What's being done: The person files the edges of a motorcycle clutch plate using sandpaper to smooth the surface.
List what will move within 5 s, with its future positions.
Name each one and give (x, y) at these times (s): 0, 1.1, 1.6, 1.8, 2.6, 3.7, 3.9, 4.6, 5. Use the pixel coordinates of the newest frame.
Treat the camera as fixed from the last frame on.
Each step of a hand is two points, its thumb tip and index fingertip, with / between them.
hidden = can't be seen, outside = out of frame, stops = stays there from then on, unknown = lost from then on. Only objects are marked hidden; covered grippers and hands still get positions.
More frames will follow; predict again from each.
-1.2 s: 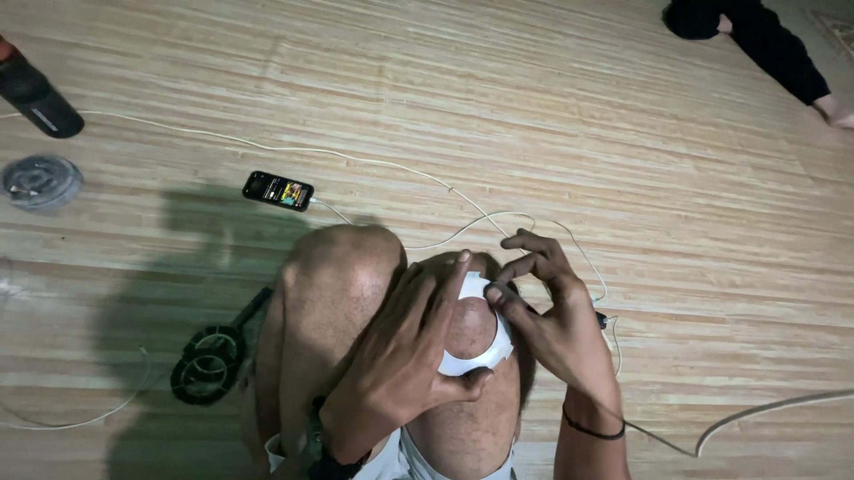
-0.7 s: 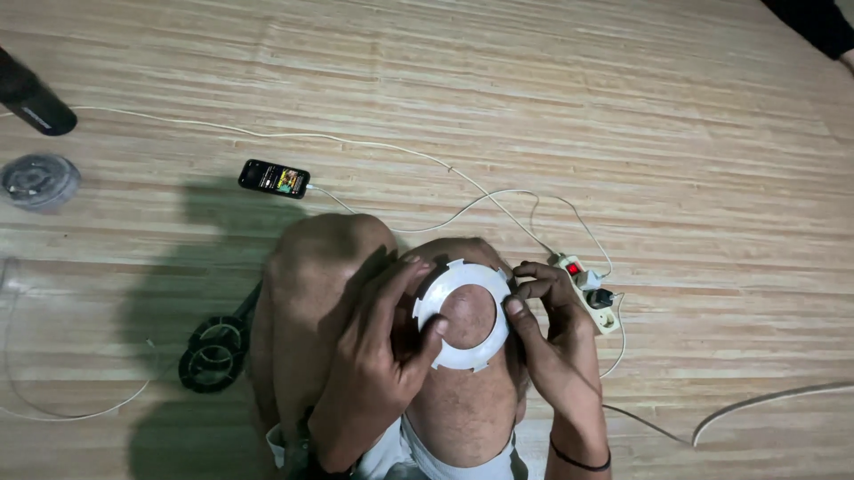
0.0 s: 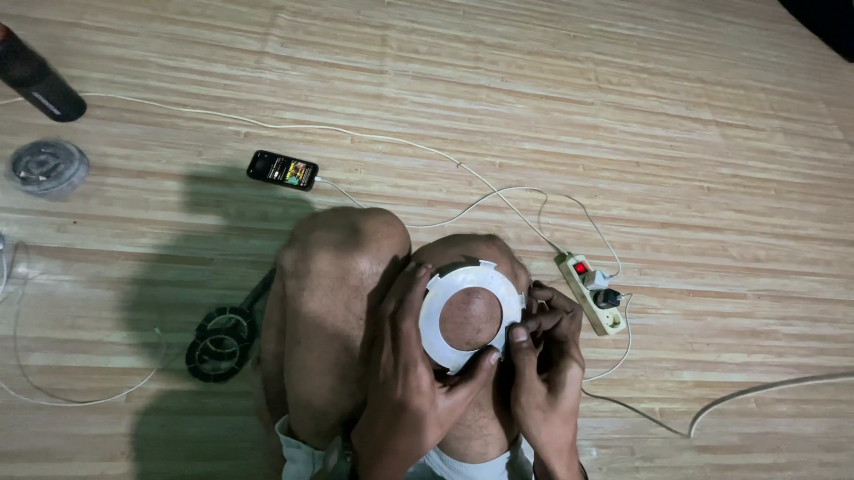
small dark piece of sandpaper: (515, 327) (501, 326) (500, 316) (501, 308) (500, 287) (508, 321) (508, 301) (505, 316) (503, 299)
left hand: (495, 350)/(421, 269) (485, 354)/(445, 266) (483, 354)/(447, 268) (483, 353)/(447, 269) (483, 356)/(448, 271) (483, 358)/(453, 275) stops
right hand: (516, 335)/(521, 333) (496, 333)/(526, 324) (496, 321)/(528, 309) (497, 314)/(524, 305) (500, 291)/(530, 277) (504, 324)/(530, 312) (507, 310)/(531, 292) (503, 323)/(527, 308) (499, 306)/(525, 291)

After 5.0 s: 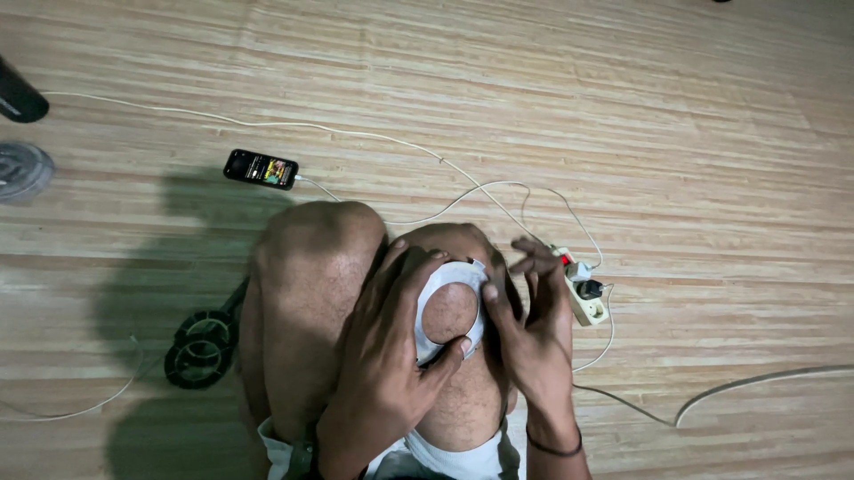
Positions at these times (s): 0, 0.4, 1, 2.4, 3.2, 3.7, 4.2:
small dark piece of sandpaper: (488, 284) (483, 270) (488, 289) (471, 271) (474, 270) (476, 265) (444, 276)
left hand: (468, 341)/(439, 259) (465, 342)/(440, 256) (466, 346)/(441, 257) (470, 350)/(452, 258) (464, 353)/(445, 255) (466, 353)/(441, 249) (471, 351)/(432, 241)
right hand: (485, 290)/(510, 275) (482, 280)/(509, 262) (486, 297)/(514, 272) (468, 280)/(495, 247) (471, 279)/(495, 242) (470, 277)/(494, 235) (437, 290)/(462, 228)

